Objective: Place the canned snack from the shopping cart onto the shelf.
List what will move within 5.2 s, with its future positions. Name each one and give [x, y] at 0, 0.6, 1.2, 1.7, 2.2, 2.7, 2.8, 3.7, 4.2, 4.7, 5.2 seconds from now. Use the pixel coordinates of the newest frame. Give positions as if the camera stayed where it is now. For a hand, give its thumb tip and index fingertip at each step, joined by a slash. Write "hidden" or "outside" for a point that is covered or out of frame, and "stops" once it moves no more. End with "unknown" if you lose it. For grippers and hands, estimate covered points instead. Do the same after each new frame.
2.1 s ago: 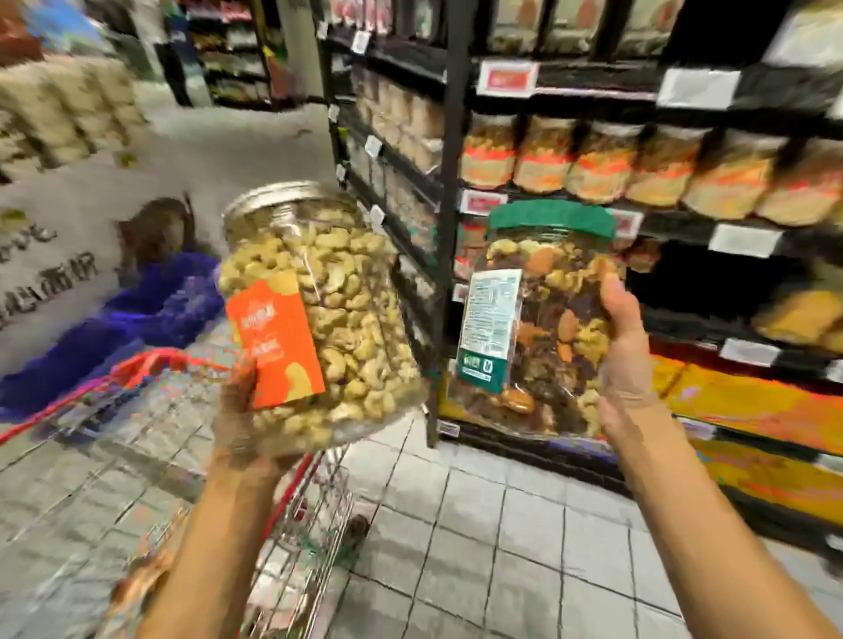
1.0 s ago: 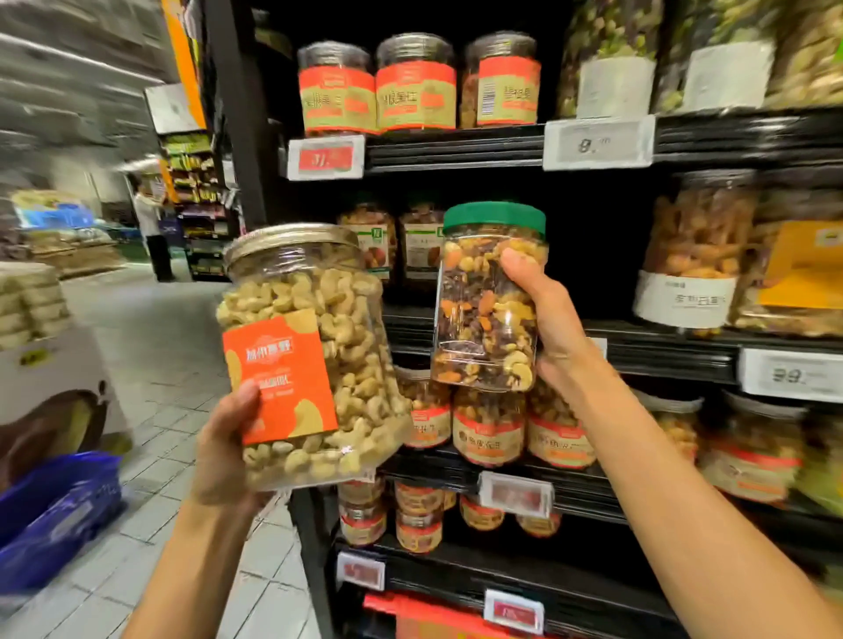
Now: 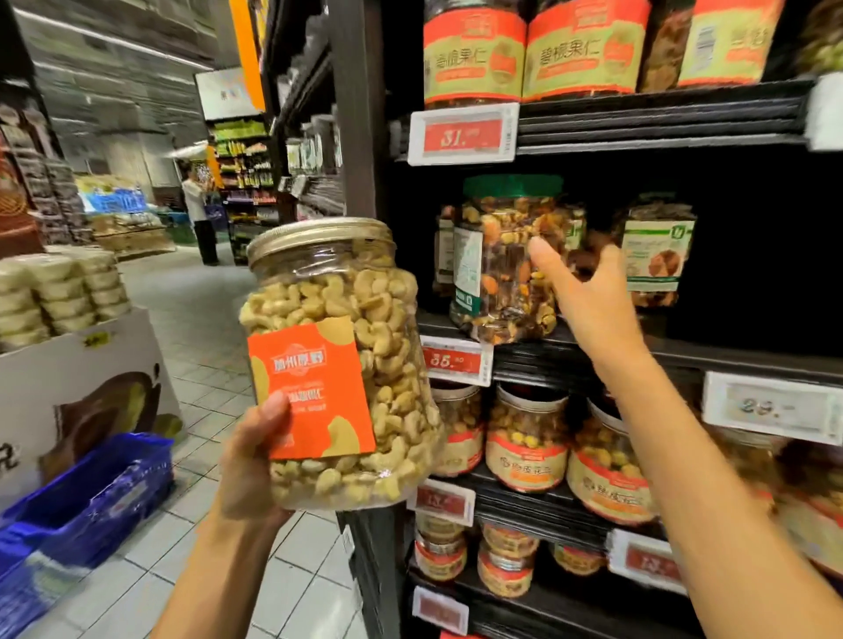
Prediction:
large cashew jar with orange label: [340, 366] [331, 365] [511, 409] outside outside outside hidden outside outside outside outside
mixed nut jar with green lid: [507, 260] [462, 254] [470, 247] stops
left hand: [277, 428]/[340, 384] [307, 368]/[356, 369] [490, 477]/[498, 404] outside outside outside outside outside outside outside outside
right hand: [527, 243]/[563, 238] [453, 260]/[463, 263] [657, 398]/[594, 354] unknown

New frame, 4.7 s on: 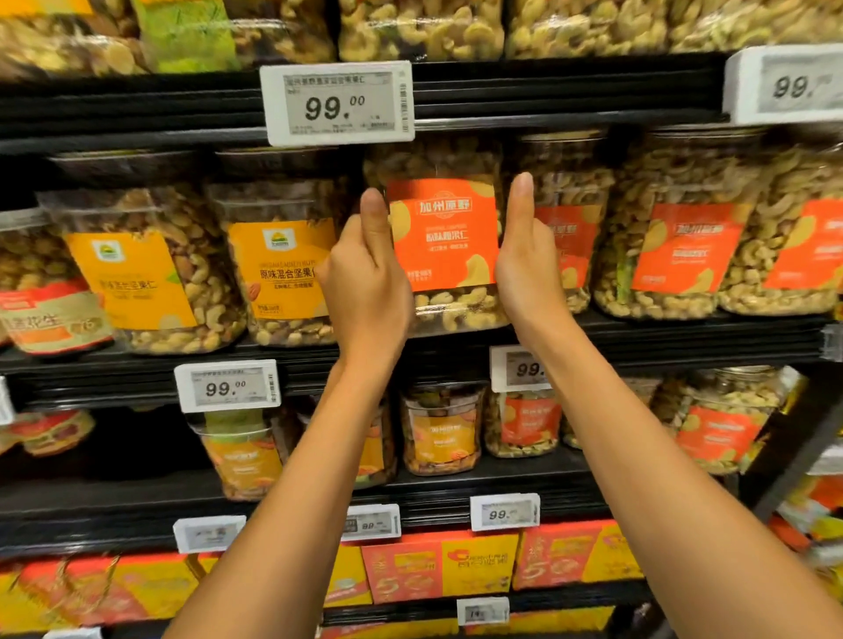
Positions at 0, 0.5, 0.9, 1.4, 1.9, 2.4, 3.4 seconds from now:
large cashew jar with orange label: [441, 240] [426, 240] [409, 209] hidden hidden hidden hidden
left hand: [369, 199]/[393, 260] [424, 358]/[409, 313] [254, 307]/[278, 275] outside outside outside outside
right hand: [514, 187]/[488, 257] [472, 319]/[452, 299] [405, 215]/[381, 247] outside outside outside outside

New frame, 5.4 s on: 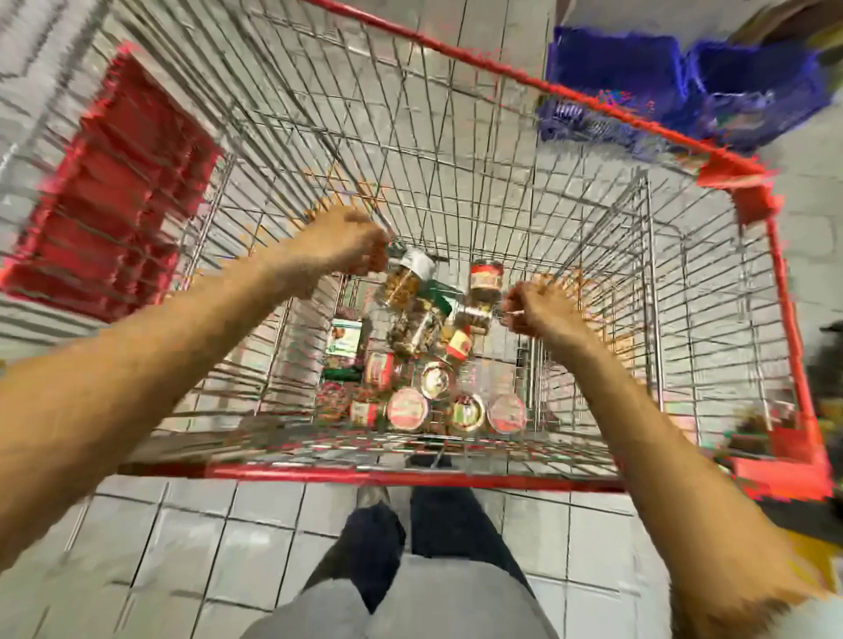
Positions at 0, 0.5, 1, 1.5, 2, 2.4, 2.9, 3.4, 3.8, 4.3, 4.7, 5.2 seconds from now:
mixed nut jar with green lid: [421, 320] [421, 315] [408, 297] [421, 303] [437, 318] [446, 313] [583, 215] hidden hidden hidden hidden hidden
mixed nut jar with green lid: [345, 345] [345, 345] [345, 345] [345, 345] [359, 323] [367, 326] [429, 172] hidden hidden hidden hidden hidden
left hand: [386, 243]/[389, 255] [401, 309]/[394, 323] [397, 278]/[407, 297] [369, 301]/[375, 318] [379, 330]/[335, 321] [376, 340]/[352, 308] [416, 194]/[423, 182] unknown

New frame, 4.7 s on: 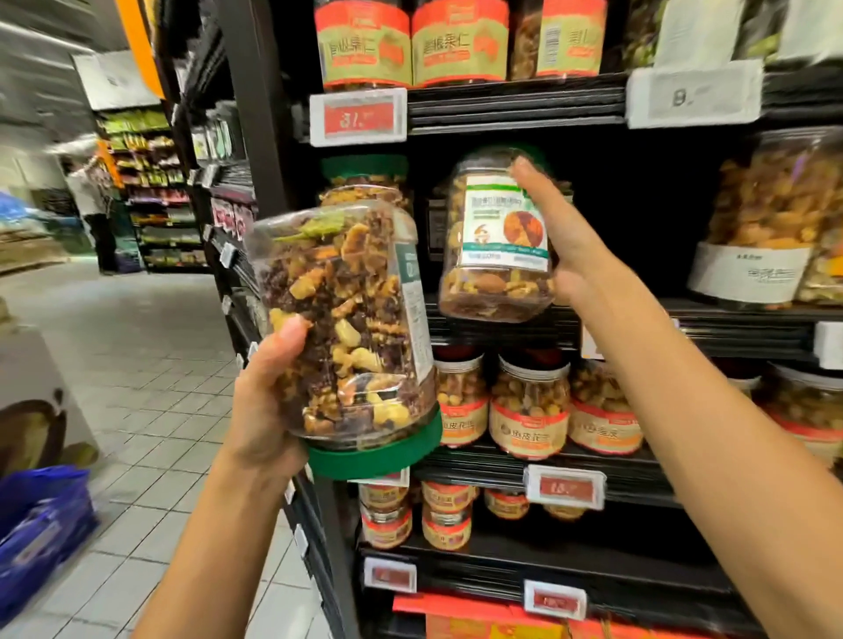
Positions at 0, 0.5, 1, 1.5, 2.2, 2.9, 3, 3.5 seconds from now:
mixed nut jar with green lid: [501, 237] [495, 243] [456, 231] stops
mixed nut jar with green lid: [353, 340] [367, 345] [374, 360] [401, 344] [713, 428] [582, 245] [582, 240] [567, 230]
left hand: [314, 338]/[360, 301] [336, 334]/[372, 300] [345, 364]/[376, 327] [394, 318]/[424, 312] [689, 408]/[731, 440] [578, 205]/[556, 239] [564, 188]/[558, 242] [538, 225]/[527, 223]
right hand: [503, 172]/[476, 201] [509, 176]/[483, 215] [453, 203]/[464, 208] [486, 302]/[483, 248] outside/[623, 384] [691, 190]/[572, 228] [686, 156]/[563, 221] [662, 198]/[585, 214]

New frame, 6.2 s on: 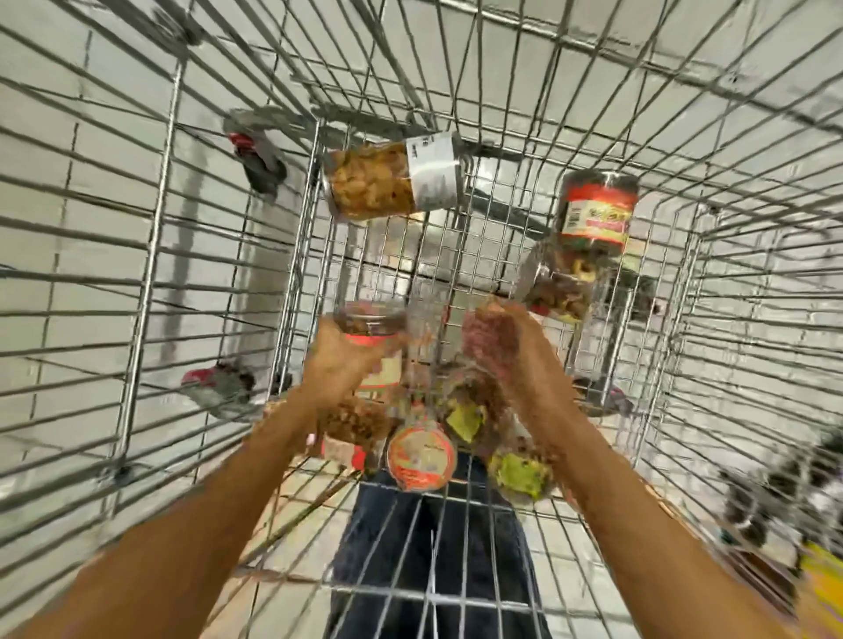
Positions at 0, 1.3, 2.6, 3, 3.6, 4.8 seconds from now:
small cashew can with red-yellow label: [371, 345] [431, 334] hidden hidden hidden hidden
small cashew can with red-yellow label: [490, 340] [607, 364] hidden hidden hidden hidden
left hand: [400, 335]/[378, 319] [426, 295]/[449, 318] unknown
right hand: [498, 303]/[466, 320] [675, 330]/[596, 335] unknown

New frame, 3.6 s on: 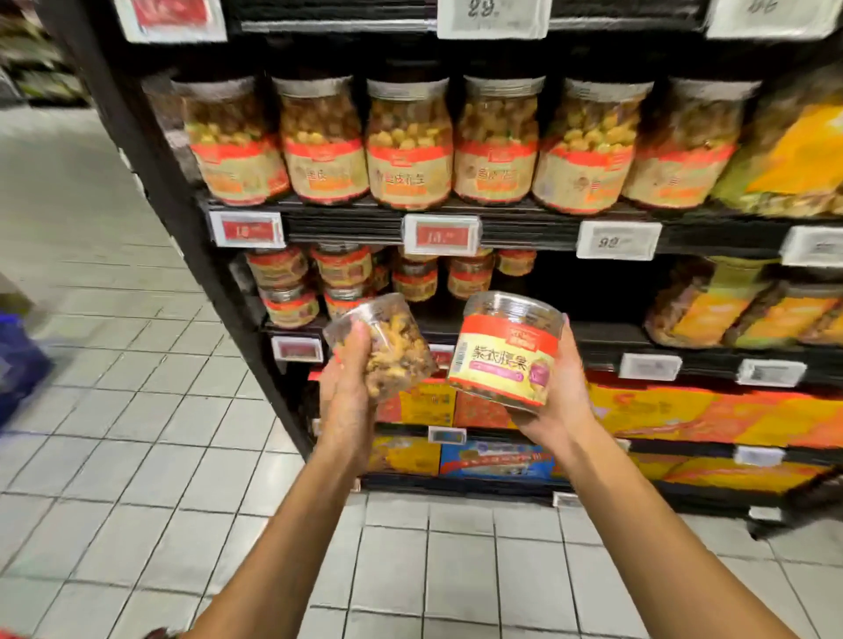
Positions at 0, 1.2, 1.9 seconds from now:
small cashew can with red-yellow label: [382, 348] [412, 299] [412, 299]
small cashew can with red-yellow label: [506, 350] [447, 329] [410, 272]
left hand: [367, 326]/[384, 326] [456, 312]/[431, 290] [369, 258]/[396, 246]
right hand: [556, 314]/[496, 320] [481, 277]/[440, 293] [453, 275]/[425, 261]

